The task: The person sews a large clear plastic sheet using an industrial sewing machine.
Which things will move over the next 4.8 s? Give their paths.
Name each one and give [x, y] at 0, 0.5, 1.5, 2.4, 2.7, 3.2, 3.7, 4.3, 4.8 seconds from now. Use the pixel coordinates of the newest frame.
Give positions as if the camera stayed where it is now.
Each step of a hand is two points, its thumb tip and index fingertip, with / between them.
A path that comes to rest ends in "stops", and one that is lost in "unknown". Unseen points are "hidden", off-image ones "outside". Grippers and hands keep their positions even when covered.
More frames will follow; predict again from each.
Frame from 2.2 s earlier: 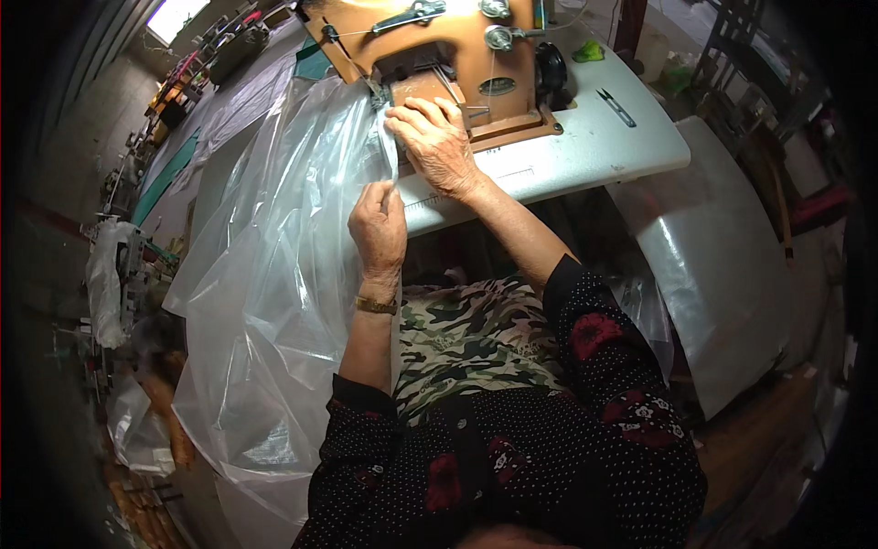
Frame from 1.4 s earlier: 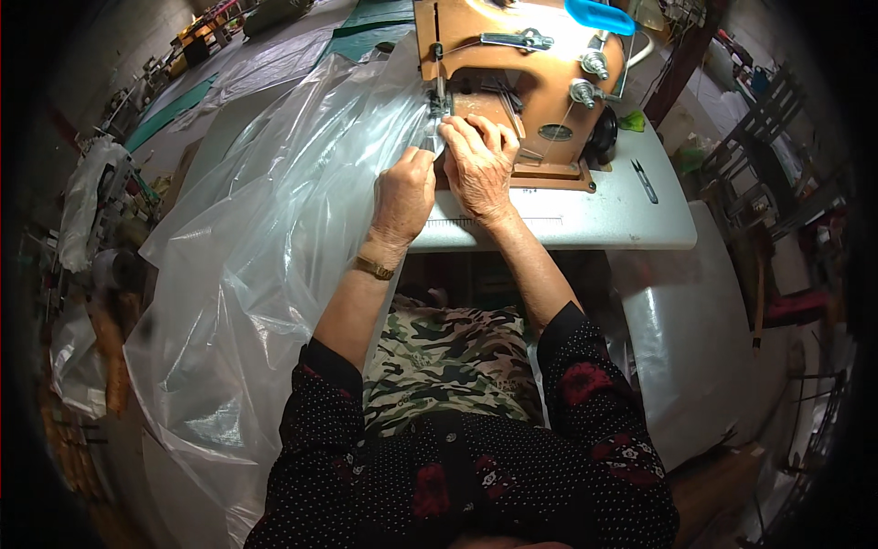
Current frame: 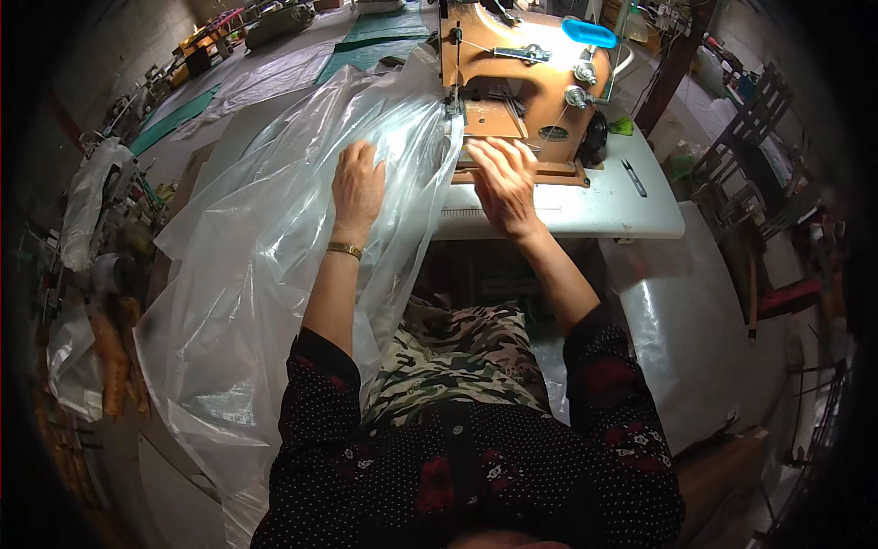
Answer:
large clear plastic sheet: [274, 254] [279, 246] [290, 230] [294, 224] [287, 230] stops
left hand: [383, 165]/[375, 148] [368, 174]/[366, 161] stops
right hand: [479, 170]/[477, 145] [592, 112]/[601, 120] [596, 123]/[593, 121] [591, 118]/[593, 116] [592, 122]/[593, 119] [609, 122]/[611, 141] [586, 157]/[590, 180] [591, 158]/[592, 183] [598, 126]/[607, 135]

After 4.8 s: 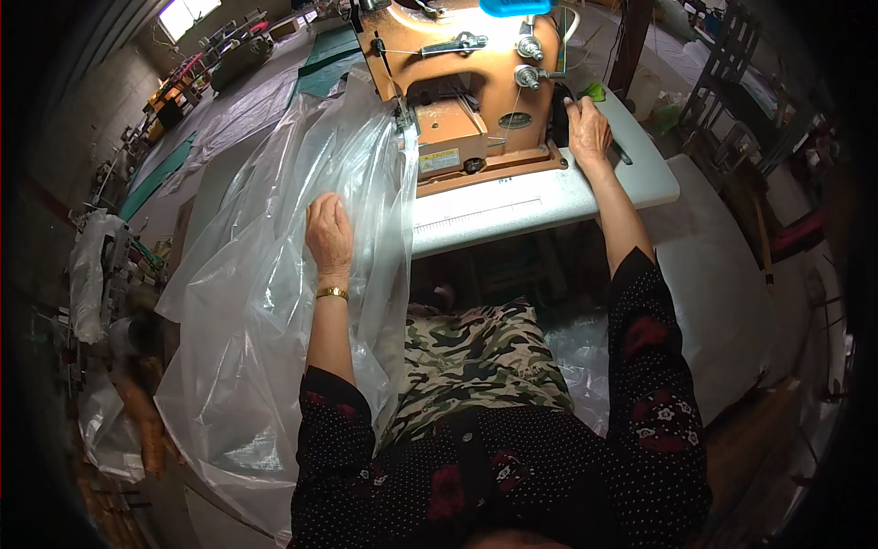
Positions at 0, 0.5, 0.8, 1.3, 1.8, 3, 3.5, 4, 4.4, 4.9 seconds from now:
large clear plastic sheet: [272, 281] [274, 274] [280, 269] [291, 269] [290, 269] [269, 292] [273, 289] [274, 278] [270, 279] [285, 271]
left hand: [338, 205]/[336, 196] [338, 207]/[336, 198] [335, 208]/[334, 199] [329, 209]/[328, 201] [335, 206]/[334, 198] [348, 203]/[347, 196] [351, 200]/[350, 193] [348, 202]/[347, 195] [346, 181]/[346, 172] [307, 181]/[294, 183]
right hand: [566, 100]/[578, 107] [562, 84]/[567, 88] [562, 88]/[560, 87] [559, 94]/[554, 98] [562, 99]/[571, 104] outside outside outside [429, 159]/[423, 139] [444, 187]/[455, 192]

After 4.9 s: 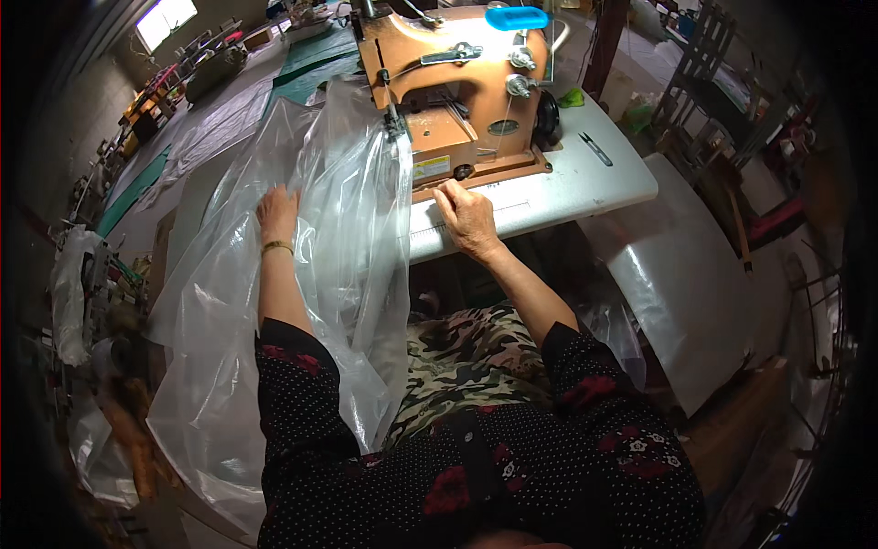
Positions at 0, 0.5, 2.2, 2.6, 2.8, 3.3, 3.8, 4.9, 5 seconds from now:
large clear plastic sheet: [274, 281] [278, 297] [147, 246] [128, 294] [134, 302] [199, 335] [270, 343] [258, 344] [256, 347]
left hand: [295, 189]/[282, 191] [218, 263]/[215, 267] unknown
right hand: [435, 193]/[445, 197] [431, 193]/[442, 198] [299, 283]/[289, 248] [268, 221]/[238, 208] [288, 256]/[289, 251] [411, 311]/[402, 306] [414, 138]/[418, 133] [410, 217]/[433, 224] [402, 278]/[430, 282]

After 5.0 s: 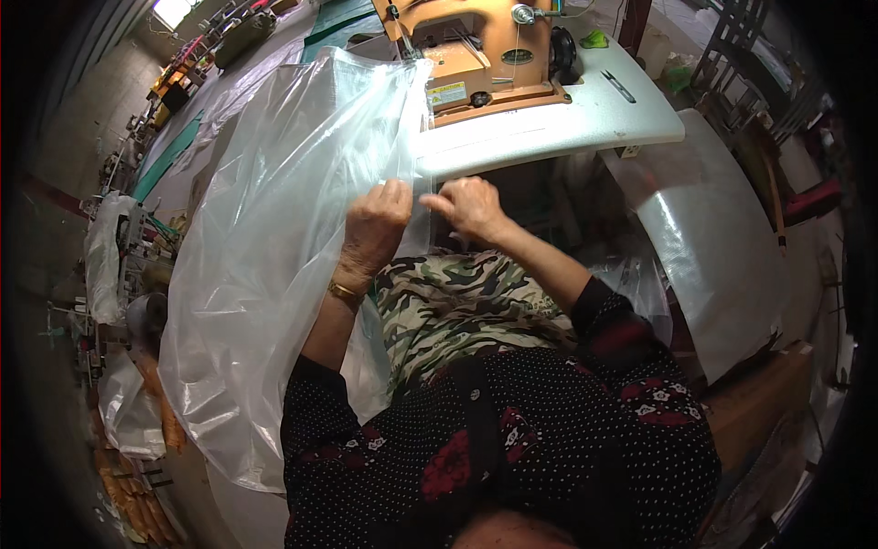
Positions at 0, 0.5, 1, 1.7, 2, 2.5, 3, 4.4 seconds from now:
large clear plastic sheet: [274, 261] [272, 260] [281, 266] [286, 257] [291, 258] [308, 245] [310, 241] [298, 232]
left hand: [401, 202]/[400, 200] [373, 206]/[377, 188] [397, 260]/[396, 254] [399, 180]/[389, 175] [416, 186]/[417, 185] [412, 187]/[414, 189] [420, 193]/[414, 194] [396, 134]/[395, 116]
right hand: [421, 202]/[451, 208] [476, 215]/[475, 237] [396, 211]/[400, 218] [397, 223]/[392, 197] [459, 208]/[470, 190] [436, 235]/[451, 246] [412, 272]/[425, 266] [434, 142]/[436, 138]

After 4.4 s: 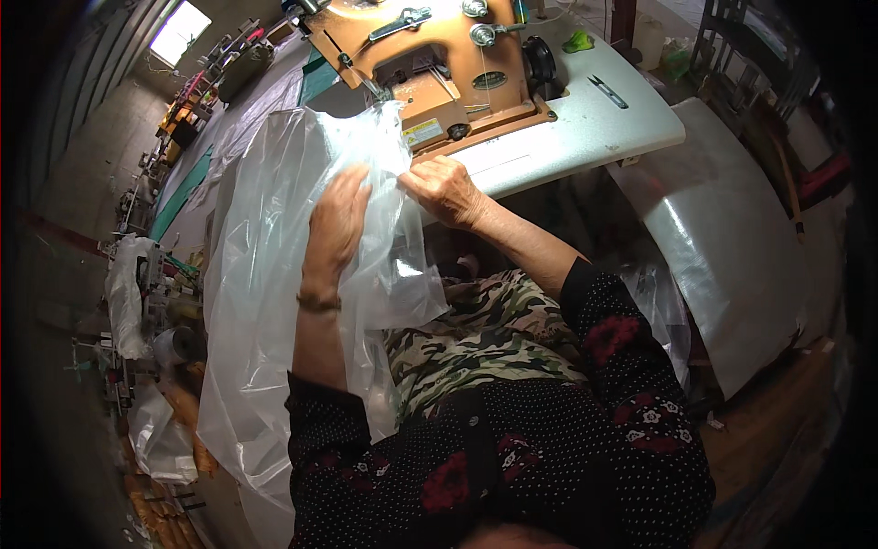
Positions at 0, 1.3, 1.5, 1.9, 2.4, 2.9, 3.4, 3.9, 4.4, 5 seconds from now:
large clear plastic sheet: [288, 295] [277, 282] [279, 281] [278, 283] [277, 280] [278, 280] [277, 277] [277, 277] stops
metal tweezers: [446, 84] [446, 84] [446, 84] [446, 84] [446, 84] [439, 79] [440, 85] [415, 130] [407, 123] [407, 125]
left hand: [368, 188]/[366, 168] [390, 123]/[388, 116] [394, 121]/[391, 118] [400, 124]/[389, 117] [388, 131]/[390, 121] [387, 132]/[391, 109] [389, 129]/[397, 112] [383, 126]/[392, 108] [385, 125]/[394, 109] [392, 131]/[395, 119]
right hand: [410, 187]/[411, 184] [398, 194]/[401, 187] [396, 196]/[401, 189] [386, 196]/[386, 190] [426, 156]/[422, 143] [444, 94]/[457, 95] [452, 104]/[466, 117] [429, 150]/[438, 182] [405, 141]/[399, 140] [411, 142]/[409, 123]

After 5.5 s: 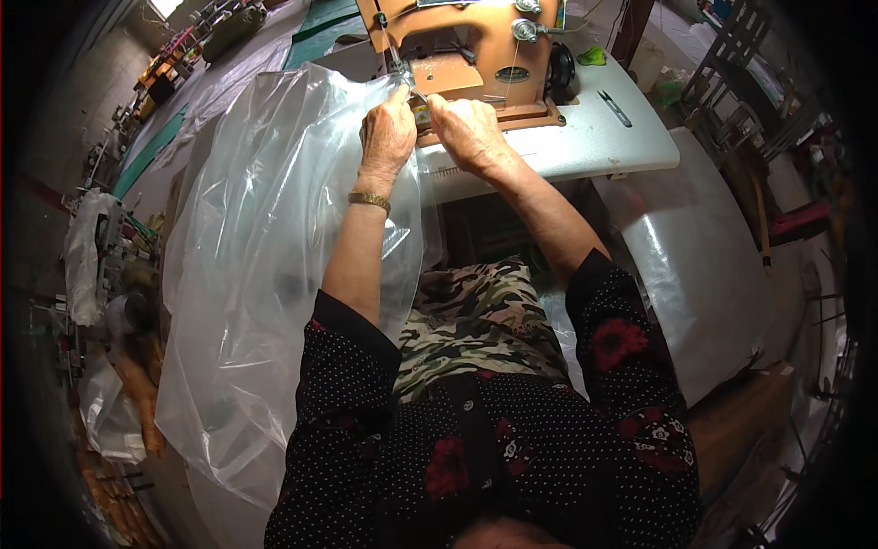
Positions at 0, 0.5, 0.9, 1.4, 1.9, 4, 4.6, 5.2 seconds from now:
metal tweezers: [423, 97] [411, 95] [428, 93] [423, 93] [420, 92] [423, 95] [459, 51] hidden
left hand: [406, 102]/[409, 95] [409, 102]/[398, 94] [401, 106]/[398, 88] [399, 110]/[393, 89] [413, 106]/[394, 81] [419, 116]/[387, 87] [418, 116]/[395, 98] [423, 156]/[417, 167]
right hand: [436, 117]/[441, 112] [425, 115]/[433, 116] [446, 106]/[452, 105] [445, 103]/[446, 96] [436, 108]/[439, 104] [438, 112]/[441, 113] [470, 69]/[473, 66] outside

